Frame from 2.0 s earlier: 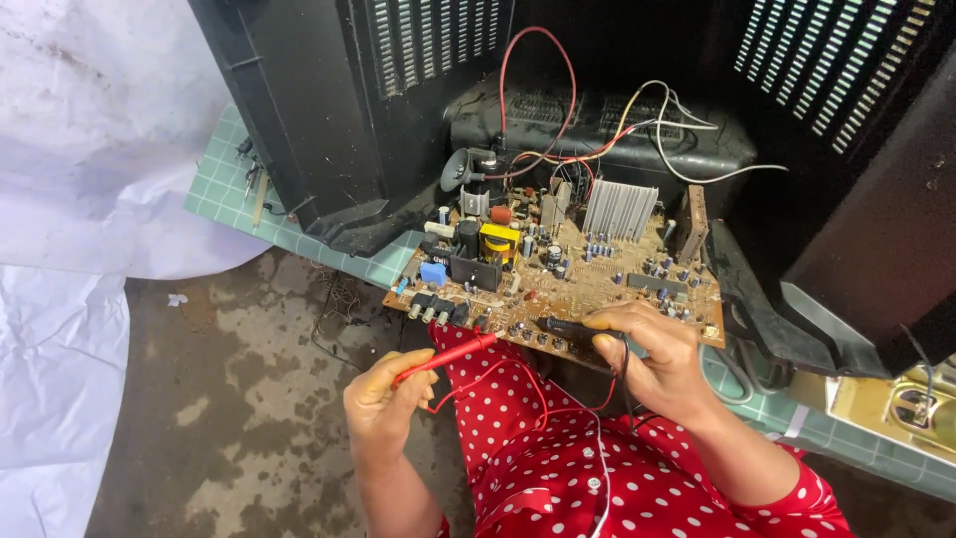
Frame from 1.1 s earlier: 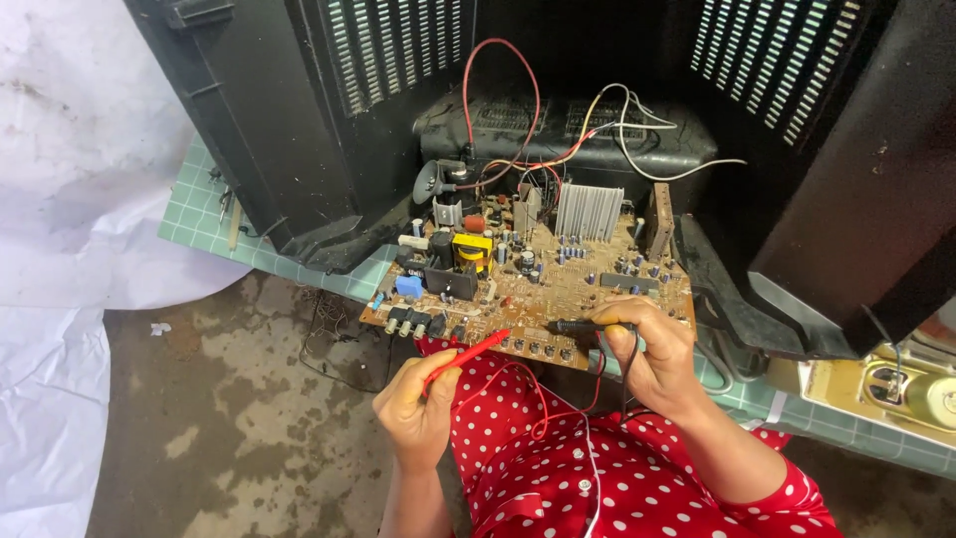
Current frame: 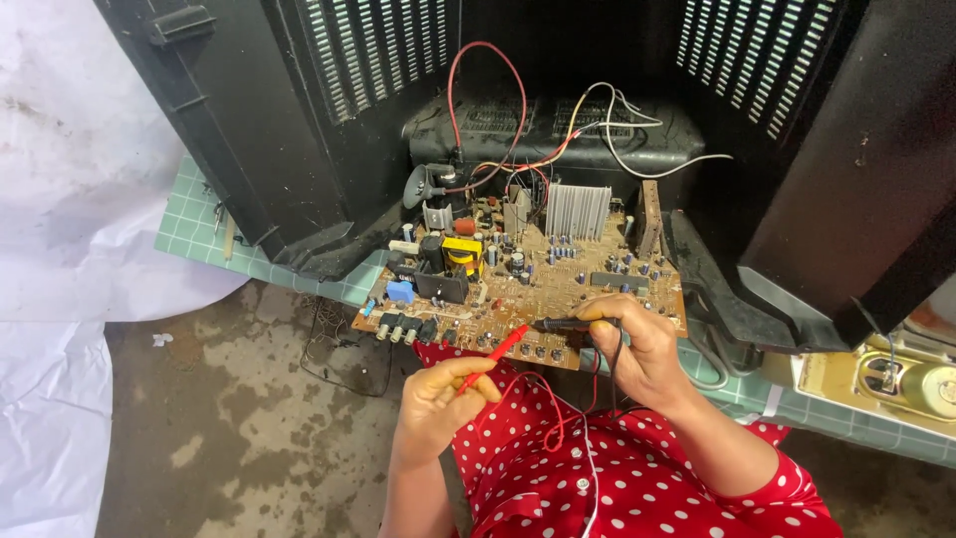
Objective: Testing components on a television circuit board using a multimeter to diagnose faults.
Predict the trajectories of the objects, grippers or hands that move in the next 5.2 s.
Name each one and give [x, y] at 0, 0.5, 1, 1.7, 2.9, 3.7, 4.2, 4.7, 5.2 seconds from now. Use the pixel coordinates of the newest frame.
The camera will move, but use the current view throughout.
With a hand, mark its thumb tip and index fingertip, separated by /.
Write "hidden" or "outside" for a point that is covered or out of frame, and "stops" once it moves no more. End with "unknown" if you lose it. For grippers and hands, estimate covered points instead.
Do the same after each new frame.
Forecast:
red multimeter probe: [496, 356] [470, 345] [462, 337] [468, 341] [498, 354] [505, 348] [508, 348] [514, 341] [515, 342]
black multimeter probe: [571, 324] [571, 324] [578, 319] [583, 315] [617, 333] [619, 337] [616, 329] stops
left hand: [479, 400]/[489, 364] [481, 393]/[476, 360] [455, 366]/[448, 343] [454, 352]/[451, 332] [473, 365]/[473, 346] [484, 352]/[480, 324] [487, 353]/[480, 323] [497, 349]/[493, 321] [502, 352]/[489, 319]
right hand: [589, 328]/[585, 318] [589, 328]/[585, 318] [595, 323]/[592, 311] [602, 317]/[599, 306] [645, 328]/[634, 319] [639, 335]/[632, 327] [642, 327]/[636, 317] stops

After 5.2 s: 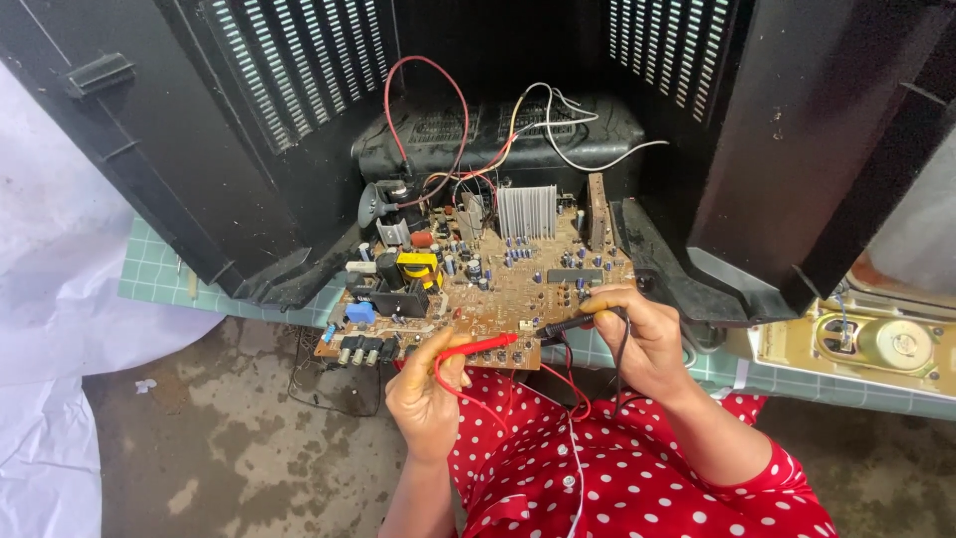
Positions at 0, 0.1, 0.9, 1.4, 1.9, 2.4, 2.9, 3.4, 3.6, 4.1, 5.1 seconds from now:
red multimeter probe: [475, 347] [475, 347] [480, 347] [465, 352] [467, 349] [466, 349] [465, 348] [412, 373] [404, 375] [410, 372] [402, 350]
black multimeter probe: [572, 323] [573, 323] [627, 302] [628, 305] [626, 304] [626, 305] [624, 305] [580, 339] [560, 344] [555, 345] [510, 329]
left hand: [463, 358]/[447, 327] [464, 359]/[455, 335] [467, 362]/[459, 339] [450, 367]/[438, 343] [452, 362]/[445, 339] [448, 362]/[440, 338] [449, 362]/[439, 340] [386, 385]/[375, 367] [378, 393]/[363, 374] [388, 388]/[374, 369] [387, 366]/[373, 349]
right hand: [594, 319]/[587, 308] [594, 319]/[587, 308] [642, 304]/[647, 290] [643, 304]/[646, 295] [641, 304]/[646, 293] [641, 306]/[646, 295] [641, 305]/[644, 296] [602, 341]/[598, 331] [573, 350]/[572, 337] [567, 351]/[566, 336] [523, 343]/[519, 323]

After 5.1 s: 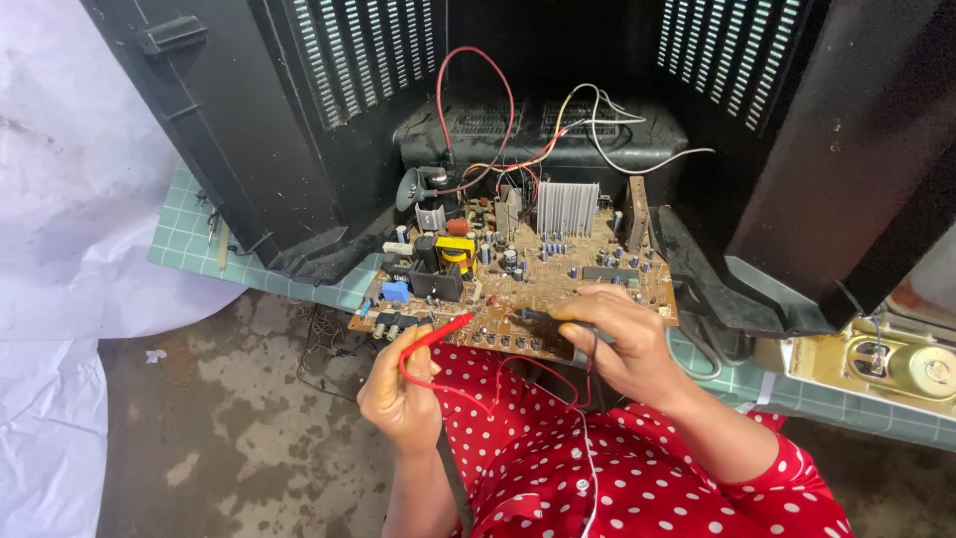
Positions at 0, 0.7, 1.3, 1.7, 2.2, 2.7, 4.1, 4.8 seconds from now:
red multimeter probe: [439, 333] [455, 308] [460, 305] [518, 296] [539, 269] stops
black multimeter probe: [550, 320] [519, 281] [554, 273] [620, 252] [616, 249] [608, 248] [608, 244] [616, 242]
left hand: [423, 347]/[412, 329] [452, 321]/[441, 305] [456, 327]/[444, 307] [512, 315]/[506, 295] [535, 275]/[536, 261] stops
right hand: [562, 335]/[560, 315] [536, 294]/[528, 278] [568, 283]/[564, 268] [644, 263]/[646, 238] [634, 242]/[631, 231] [628, 242]/[620, 230] [628, 239]/[621, 236] [633, 235]/[626, 234]

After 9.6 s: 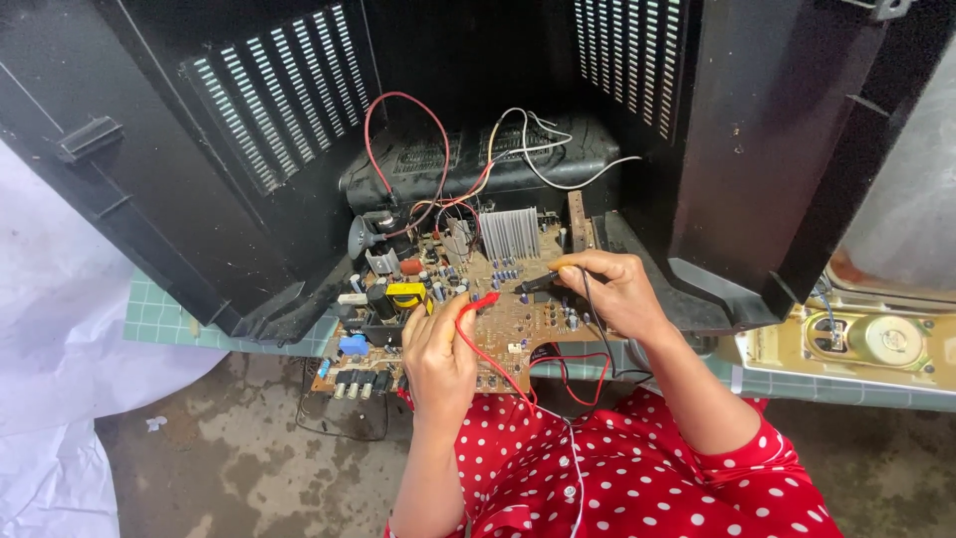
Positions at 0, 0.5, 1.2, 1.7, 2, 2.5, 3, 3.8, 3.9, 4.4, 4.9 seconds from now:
black multimeter probe: [544, 281] [546, 278] [583, 261] [581, 265] [581, 266] [599, 264] [634, 271] [651, 277] stops
right hand: [562, 272]/[554, 268] [564, 269]/[559, 265] [597, 258]/[596, 251] [589, 258]/[589, 253] [591, 259]/[591, 252] [614, 261]/[612, 255] [652, 266]/[649, 260] [669, 265]/[664, 264] stops

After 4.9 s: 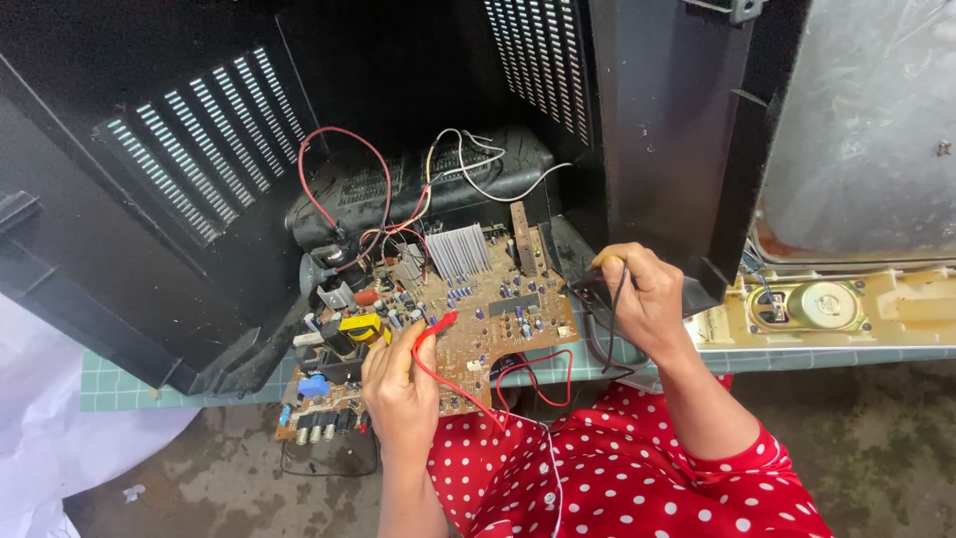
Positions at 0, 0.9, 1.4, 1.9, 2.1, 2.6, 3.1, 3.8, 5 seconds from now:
red multimeter probe: [438, 326] [439, 325] [439, 325] [438, 327] [438, 326] [439, 322] [507, 319] [525, 313] [526, 313]
black multimeter probe: [590, 275] [588, 276] [586, 276] [571, 282] [570, 282] [569, 282] [587, 274] stops
left hand: [431, 343]/[418, 326] [430, 343]/[418, 325] [431, 343]/[419, 327] [431, 344]/[419, 326] [431, 343]/[418, 327] [430, 343]/[419, 326] [498, 339]/[494, 318] [518, 331]/[513, 313] [518, 331]/[513, 313]
right hand: [605, 262]/[599, 263] [603, 263]/[597, 265] [599, 266]/[595, 264] [592, 270]/[585, 267] [589, 271]/[584, 268] [586, 269]/[581, 266] [606, 255]/[598, 258] stops

